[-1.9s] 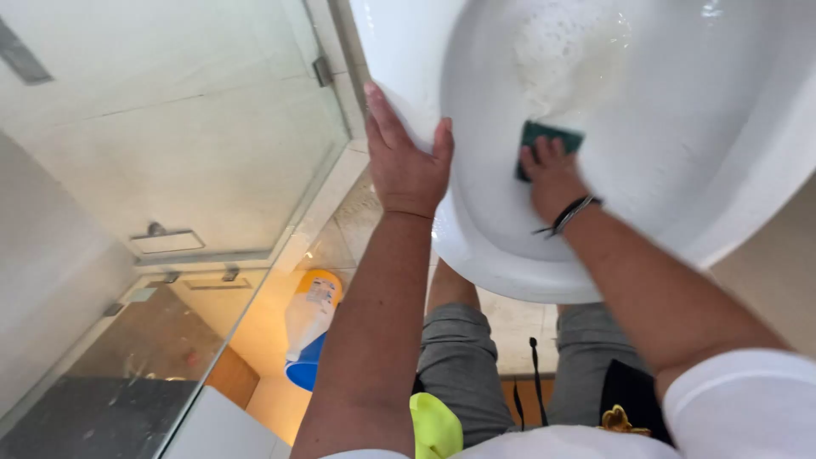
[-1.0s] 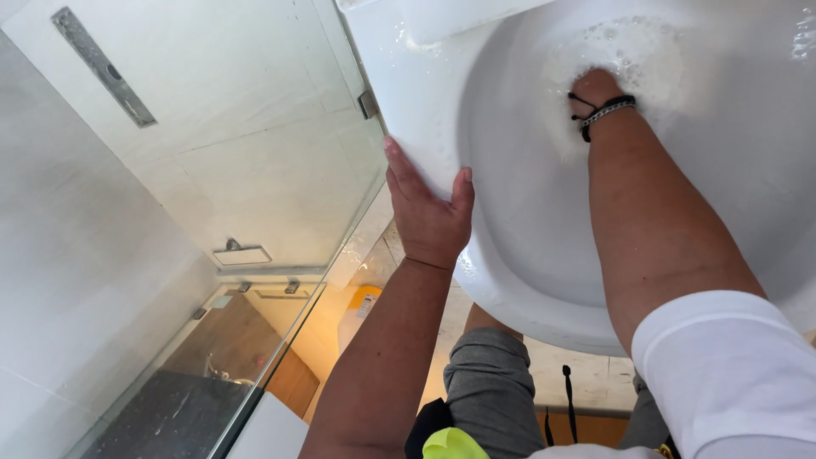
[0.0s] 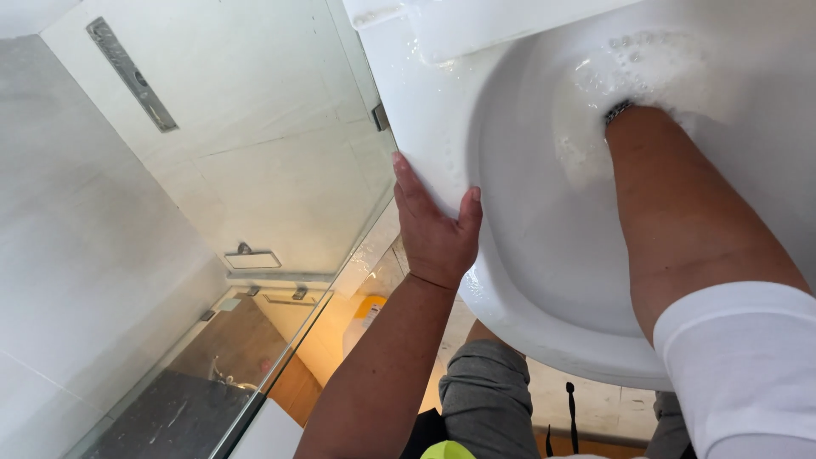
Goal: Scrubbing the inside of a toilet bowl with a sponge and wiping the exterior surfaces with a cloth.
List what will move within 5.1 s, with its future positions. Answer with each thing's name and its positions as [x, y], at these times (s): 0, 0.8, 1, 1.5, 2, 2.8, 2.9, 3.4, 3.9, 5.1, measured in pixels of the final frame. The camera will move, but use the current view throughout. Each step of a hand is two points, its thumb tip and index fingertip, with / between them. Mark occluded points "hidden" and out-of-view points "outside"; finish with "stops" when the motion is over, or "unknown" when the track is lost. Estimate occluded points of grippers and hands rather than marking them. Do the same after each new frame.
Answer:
dark green scouring sponge: hidden hidden hidden hidden hidden hidden hidden hidden [610, 59] [559, 133]
left hand: [479, 192]/[394, 158] [487, 192]/[404, 159] [487, 190]/[408, 157] [490, 189]/[407, 158] [484, 196]/[401, 163] [476, 209]/[398, 175] [474, 207]/[397, 174] [472, 203]/[395, 170] [471, 202]/[395, 168] [482, 205]/[407, 170]
right hand: [577, 122]/[587, 110] [636, 145]/[639, 112] [637, 149]/[646, 127] [627, 131]/[635, 113] [575, 123]/[582, 111] [608, 81]/[604, 84] [603, 94]/[598, 97] [590, 86]/[582, 88] [630, 66]/[630, 74] [564, 181]/[566, 135]

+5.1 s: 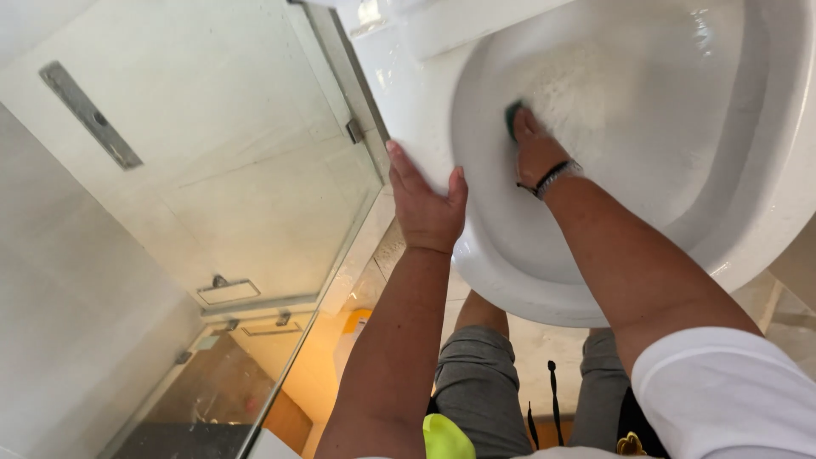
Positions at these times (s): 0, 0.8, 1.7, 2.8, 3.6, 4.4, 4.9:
dark green scouring sponge: [514, 119] [573, 165] [629, 130] outside outside stops
left hand: [461, 172]/[391, 146] [456, 161]/[382, 137] [428, 416]/[392, 410] outside outside outside outside
right hand: [525, 157]/[521, 116] [566, 210]/[552, 177] [645, 178]/[639, 151] outside outside outside outside

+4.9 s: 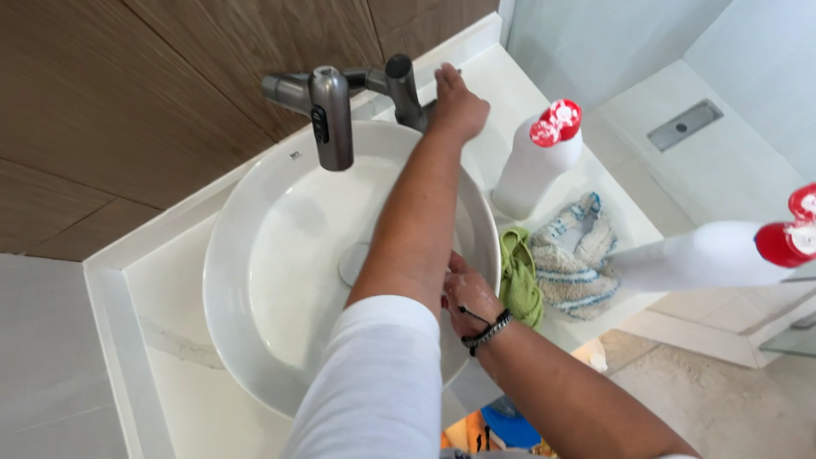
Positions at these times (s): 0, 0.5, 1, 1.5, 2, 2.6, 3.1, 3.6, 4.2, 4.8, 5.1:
light green cleaning cloth: [518, 274] [518, 274] [518, 274] [518, 274] [518, 274] [518, 274] [528, 270] [413, 202] [328, 165] [353, 179] [347, 184]
dark metal faucet lever: [431, 108] [446, 86] stops
left hand: [473, 102]/[439, 64] [372, 150]/[379, 157] [354, 156]/[375, 157] [373, 146]/[394, 153] [397, 185]/[399, 172] [390, 150]/[395, 162] [385, 182]/[379, 164] [339, 169]/[379, 165] [269, 160]/[297, 150] [323, 162]/[352, 154] [271, 194]/[288, 162]
right hand: [438, 284]/[430, 251] [399, 195]/[392, 207] [369, 185]/[384, 161] [370, 158]/[376, 162] [372, 198]/[370, 187] [415, 200]/[428, 174] [512, 331]/[513, 303] [405, 197]/[397, 160] [382, 162]/[374, 160] [358, 156]/[367, 145] [273, 213]/[288, 155]

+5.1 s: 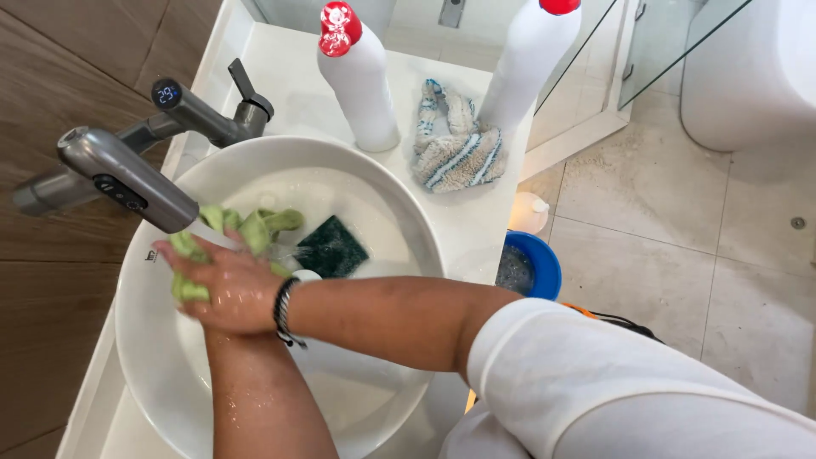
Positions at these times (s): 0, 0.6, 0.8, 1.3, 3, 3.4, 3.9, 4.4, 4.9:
light green cleaning cloth: [236, 238] [235, 250] [213, 245] [232, 244] [226, 262] [237, 245] [215, 274] [211, 316] [303, 314]
dark metal faucet lever: [241, 79] [241, 79] [241, 79] [241, 79] [241, 79] [241, 79] [243, 75] [242, 80] [225, 85]
left hand: [168, 304]/[159, 263] [222, 248]/[153, 250] [283, 233]/[199, 208] [227, 219]/[207, 206] [207, 228]/[225, 232] [225, 208]/[215, 217] [255, 220]/[226, 211] [239, 263]/[223, 253] [265, 295]/[262, 289]
right hand: [187, 317]/[151, 257] [236, 188]/[229, 183] [218, 190]/[189, 182] [270, 188]/[284, 153] [252, 225]/[251, 207] [241, 172]/[257, 167] [245, 86]/[248, 39] [254, 97]/[232, 33] [289, 247]/[282, 255]

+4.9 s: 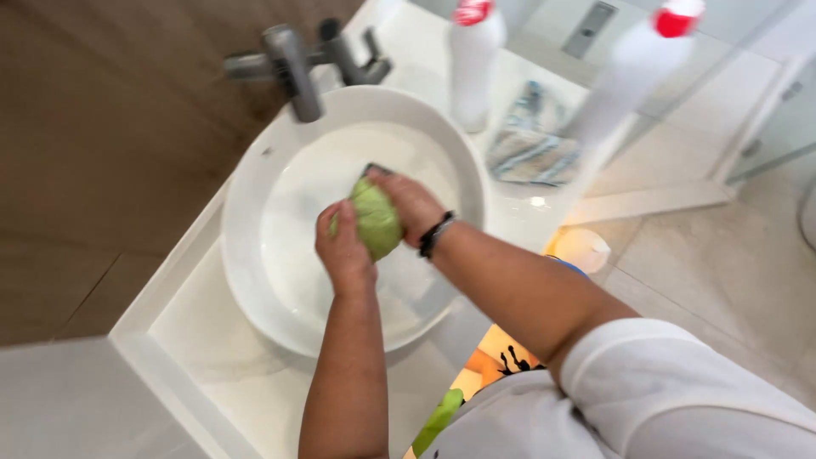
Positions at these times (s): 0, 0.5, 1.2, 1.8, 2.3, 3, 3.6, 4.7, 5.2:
light green cleaning cloth: [372, 219] [408, 225] outside outside outside outside outside outside outside
left hand: [344, 207]/[343, 204] [375, 195]/[385, 196] outside outside outside outside outside outside outside
right hand: [375, 179]/[366, 185] [417, 218]/[417, 205] outside outside outside outside outside outside outside

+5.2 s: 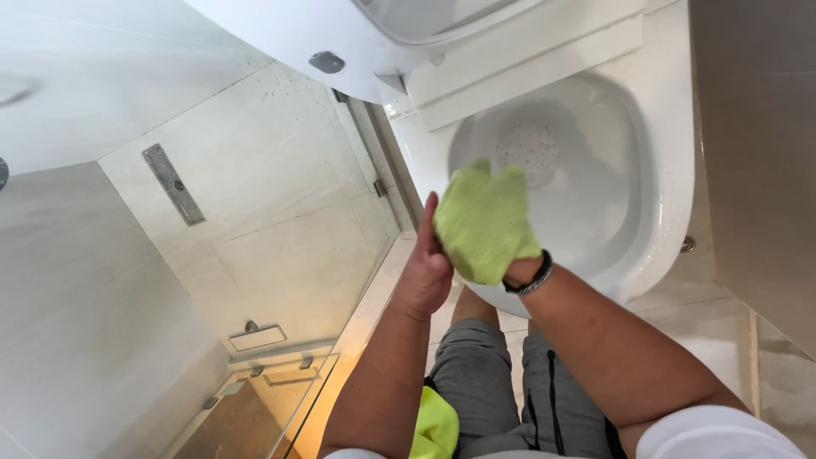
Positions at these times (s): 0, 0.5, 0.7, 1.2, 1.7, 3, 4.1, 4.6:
light green cleaning cloth: [485, 221] [550, 116] [573, 79] [398, 176] [611, 93] [665, 60] [571, 293] [445, 288]
left hand: [432, 253]/[440, 195] [464, 264]/[454, 229] [449, 267]/[439, 237] [400, 284]/[388, 256] [411, 281]/[399, 256] [454, 279]/[442, 258] [447, 345]/[444, 322] [430, 362]/[406, 336]

